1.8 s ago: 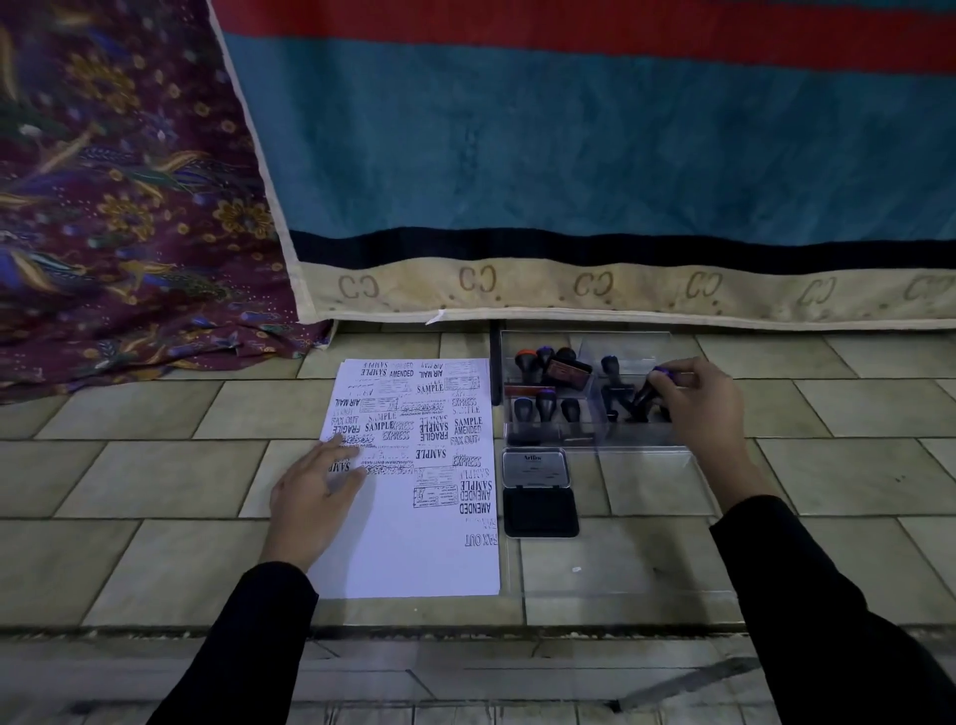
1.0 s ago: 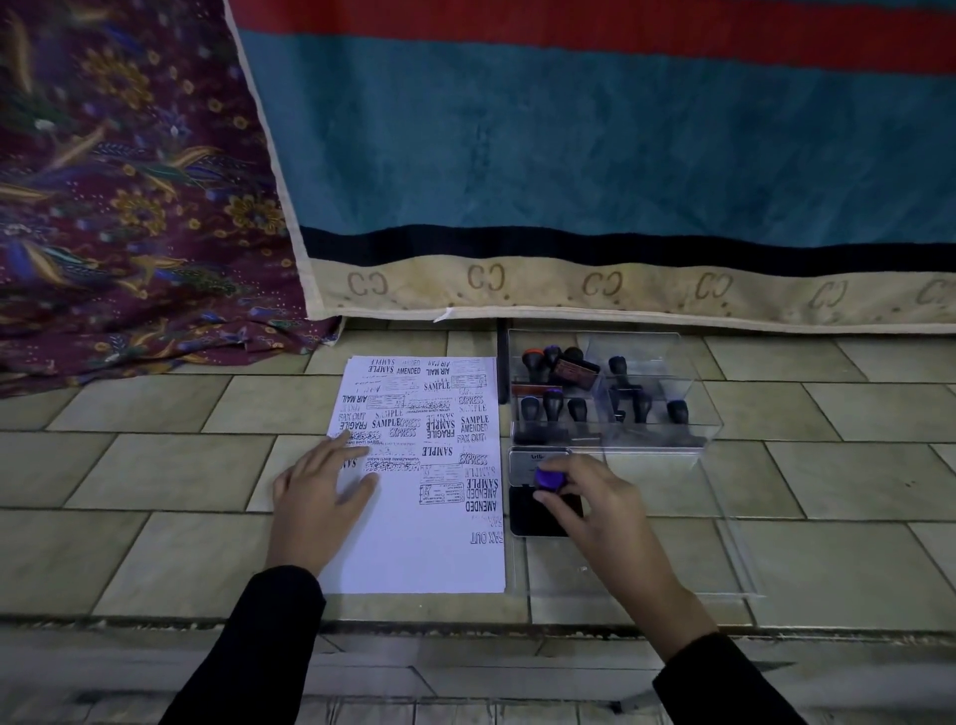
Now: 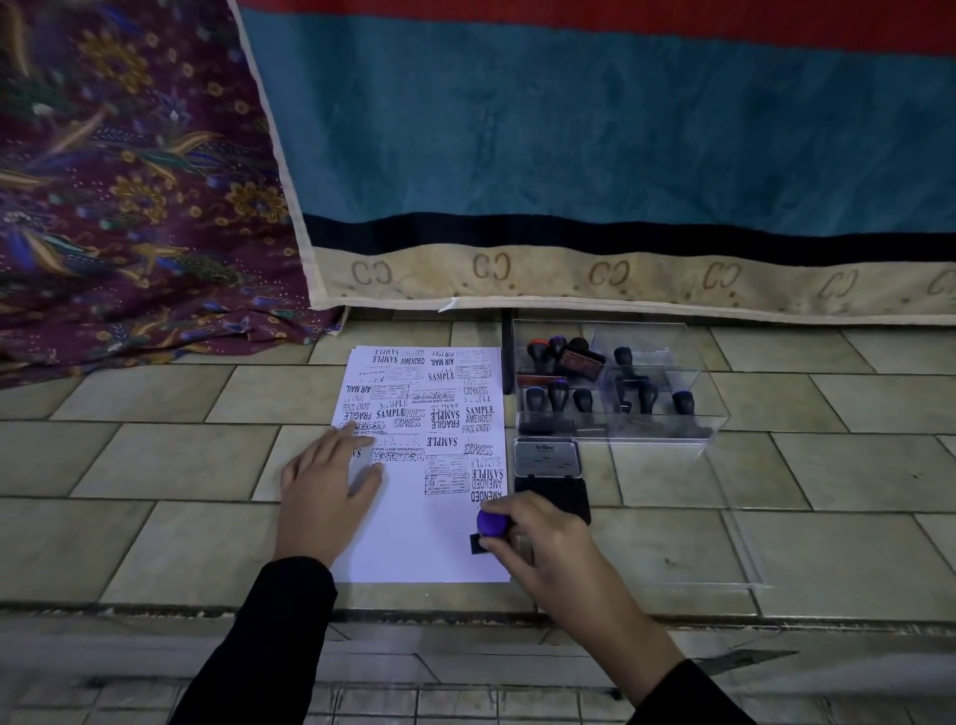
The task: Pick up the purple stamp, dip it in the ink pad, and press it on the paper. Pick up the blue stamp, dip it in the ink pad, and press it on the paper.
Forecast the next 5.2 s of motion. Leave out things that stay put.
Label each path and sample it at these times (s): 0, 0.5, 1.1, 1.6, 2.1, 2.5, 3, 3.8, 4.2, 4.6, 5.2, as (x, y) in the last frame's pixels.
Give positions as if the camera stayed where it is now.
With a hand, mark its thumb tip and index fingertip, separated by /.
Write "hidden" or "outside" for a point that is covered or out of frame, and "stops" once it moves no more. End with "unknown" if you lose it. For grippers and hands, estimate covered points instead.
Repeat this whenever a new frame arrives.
purple-topped rubber stamp: (491, 532) (562, 481) (549, 485) (517, 500) (491, 548) (489, 542) (496, 533) (640, 342) (641, 353) stops
right hand: (485, 536)/(482, 508) (546, 485)/(550, 456) (535, 490)/(538, 472) (499, 502)/(505, 481) (478, 552)/(480, 526) (477, 542)/(484, 529) (482, 538)/(486, 510) (636, 337)/(645, 329) (646, 345)/(651, 329) (619, 386)/(625, 389) (625, 386)/(626, 367)

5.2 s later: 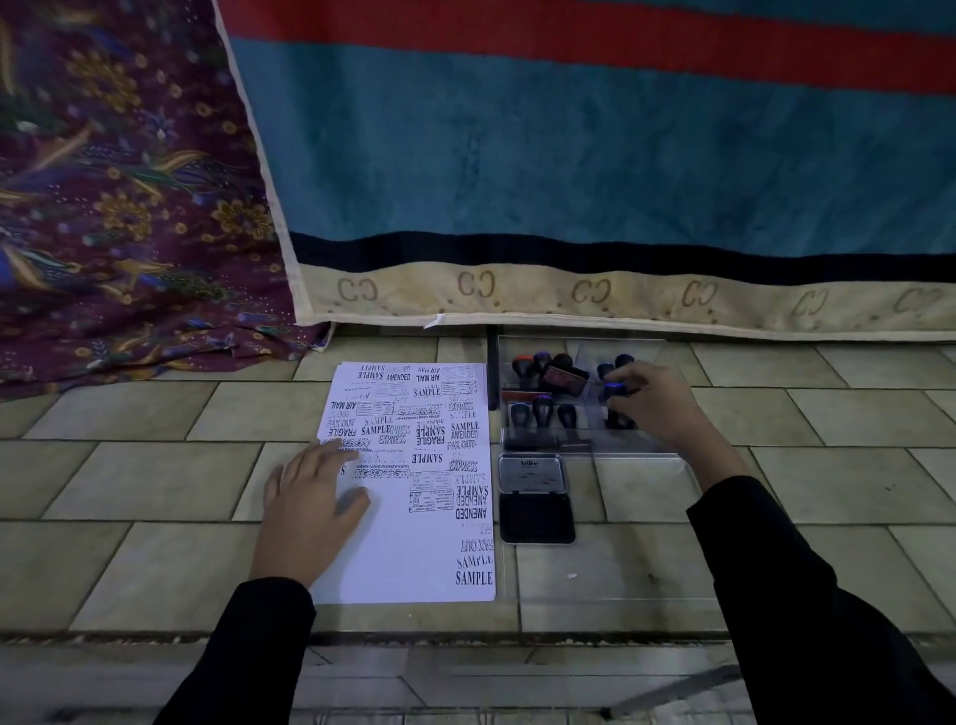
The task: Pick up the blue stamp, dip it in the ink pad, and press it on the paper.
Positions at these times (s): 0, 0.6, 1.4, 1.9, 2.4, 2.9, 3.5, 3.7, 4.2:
blue-topped rubber stamp: (614, 395) (543, 490) (542, 515) (474, 485) (423, 506) (530, 463) (543, 503) (537, 510) (532, 493)
left hand: (361, 489)/(355, 456) (519, 544)/(498, 475) (521, 541)/(506, 484) (371, 474)/(363, 446) (368, 479)/(363, 448) (369, 478)/(362, 447) (527, 547)/(507, 473) (524, 542)/(507, 477) (368, 464)/(367, 436)
right hand: (608, 401)/(608, 382) (523, 501)/(534, 475) (534, 529)/(537, 513) (477, 486)/(477, 464) (427, 500)/(409, 485) (523, 466)/(521, 439) (538, 504)/(539, 493) (534, 514)/(532, 502) (523, 498)/(527, 489)

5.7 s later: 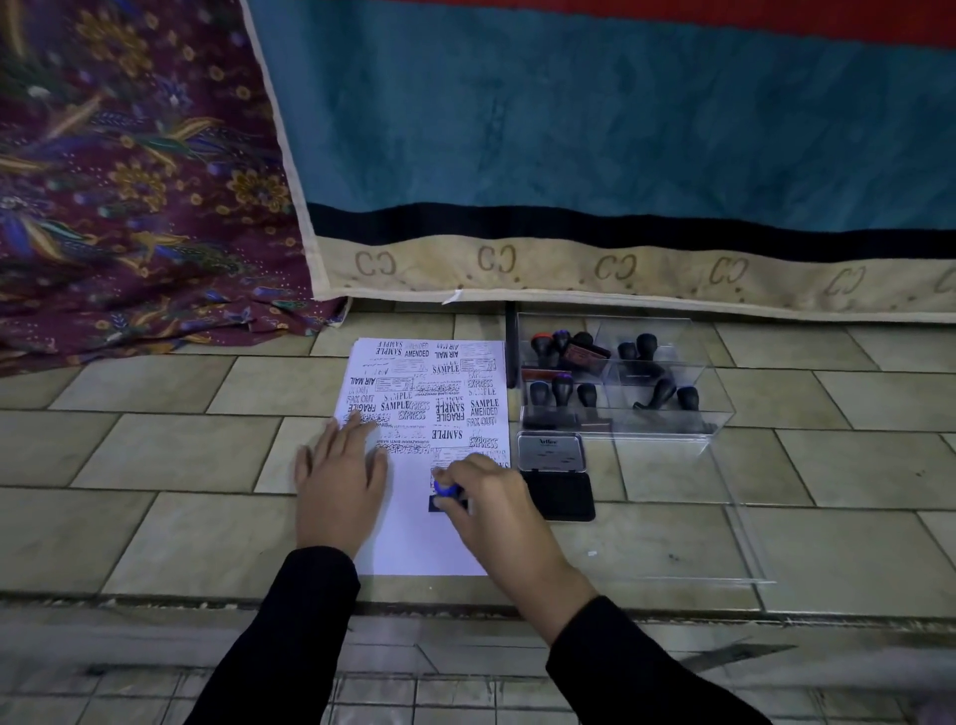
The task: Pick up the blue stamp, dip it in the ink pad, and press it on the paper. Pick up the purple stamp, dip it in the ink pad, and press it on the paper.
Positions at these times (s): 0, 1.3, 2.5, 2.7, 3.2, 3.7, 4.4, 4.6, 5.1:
blue-topped rubber stamp: (445, 493) (660, 354) stops
purple-topped rubber stamp: (660, 395) (660, 395) (569, 450) (562, 474) (559, 484) (551, 473) (450, 500) (522, 470) (567, 477)
left hand: (378, 449)/(374, 422) (377, 447)/(376, 420) (549, 518)/(526, 446) (547, 519)/(526, 453) (544, 518)/(525, 457) (461, 447)/(452, 415) (376, 449)/(370, 424) (372, 444)/(370, 422) (545, 514)/(527, 448)
right hand: (443, 494)/(442, 489) (684, 336)/(678, 335) (561, 451)/(559, 426) (555, 476)/(553, 455) (551, 489)/(551, 471) (541, 474)/(543, 452) (445, 499)/(442, 478) (511, 469)/(511, 448) (556, 479)/(556, 460)

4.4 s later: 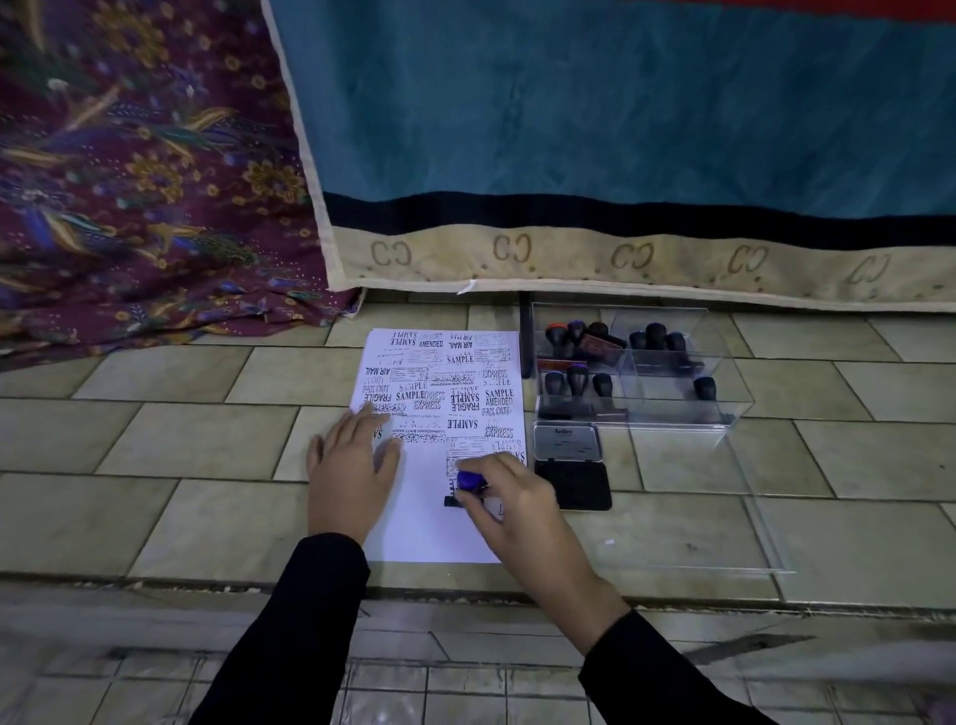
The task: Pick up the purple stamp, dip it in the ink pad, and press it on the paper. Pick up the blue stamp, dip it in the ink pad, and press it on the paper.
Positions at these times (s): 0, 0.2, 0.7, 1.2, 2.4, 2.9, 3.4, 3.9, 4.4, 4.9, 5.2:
purple-topped rubber stamp: (468, 489) (539, 459) (585, 467) (578, 487) (463, 504) (463, 500) (684, 333) (681, 323) (676, 332) stops
blue-topped rubber stamp: (705, 392) (705, 392) (705, 392) (705, 392) (705, 392) (705, 392) (705, 392) (705, 392) (705, 392) (692, 386) (685, 383)
left hand: (392, 439)/(386, 414) (389, 434)/(385, 412) (563, 503)/(543, 438) (564, 505)/(545, 444) (408, 439)/(409, 416) (407, 439)/(408, 416) (409, 440)/(410, 417) (409, 442)/(411, 419) (409, 441)/(410, 418) (406, 439)/(412, 415) (390, 417)/(395, 392)
right hand: (463, 488)/(459, 467) (529, 458)/(529, 438) (574, 469)/(573, 450) (569, 497)/(567, 477) (455, 504)/(449, 484) (456, 500)/(456, 491) (668, 336)/(694, 312) (682, 322)/(683, 311) (718, 335)/(714, 331) (697, 379)/(703, 368) (676, 383)/(683, 371)

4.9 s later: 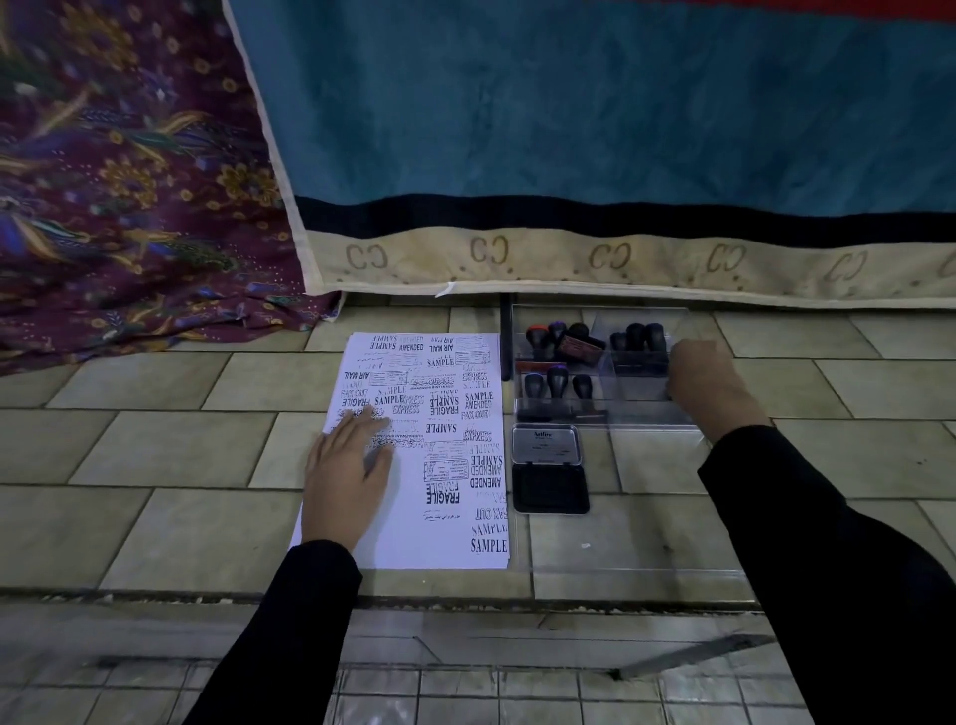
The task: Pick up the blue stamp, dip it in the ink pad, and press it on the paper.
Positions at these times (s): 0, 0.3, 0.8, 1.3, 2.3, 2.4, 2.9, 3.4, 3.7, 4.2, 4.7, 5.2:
blue-topped rubber stamp: (669, 386) (663, 384) (587, 393) (553, 472) (453, 506) (438, 511) (448, 502) (568, 466) (560, 468) (555, 494) (556, 472) (439, 521)
left hand: (384, 444)/(390, 420) (366, 423)/(371, 397) (504, 471)/(489, 414) (537, 512)/(517, 445) (387, 443)/(380, 417) (386, 444)/(381, 417) (385, 444)/(380, 417) (440, 447)/(431, 412) (539, 508)/(516, 434) (543, 508)/(519, 442) (513, 473)/(497, 426) (384, 444)/(385, 419)
right hand: (676, 379)/(682, 368) (656, 384)/(662, 371) (571, 402)/(580, 367) (546, 476)/(543, 450) (452, 504)/(449, 483) (439, 509)/(435, 488) (447, 502)/(446, 485) (560, 467)/(564, 446) (552, 472)/(555, 451) (547, 508)/(543, 492) (547, 478)/(547, 460) (437, 520)/(440, 507)

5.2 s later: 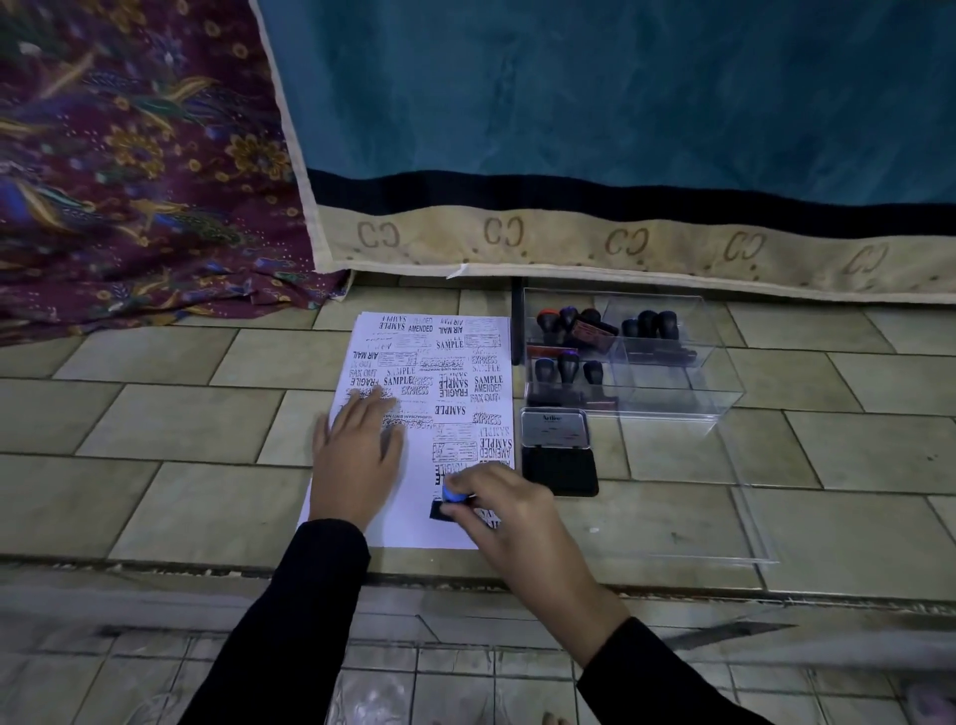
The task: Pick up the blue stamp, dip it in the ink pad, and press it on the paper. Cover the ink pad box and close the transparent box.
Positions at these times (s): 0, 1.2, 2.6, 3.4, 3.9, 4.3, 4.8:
blue-topped rubber stamp: (453, 501) (446, 514) (683, 315) (685, 325) stops
left hand: (394, 425)/(395, 400) (396, 425)/(395, 398) (396, 425)/(396, 401) (516, 452)/(494, 395) (567, 491)/(532, 394) (570, 467)/(549, 404) (551, 477)/(544, 445)
right hand: (449, 500)/(452, 488) (439, 520)/(441, 512) (688, 320)/(689, 322) (590, 416)/(588, 418) (590, 417)/(592, 408) (602, 440)/(591, 424) (604, 486)/(589, 478)

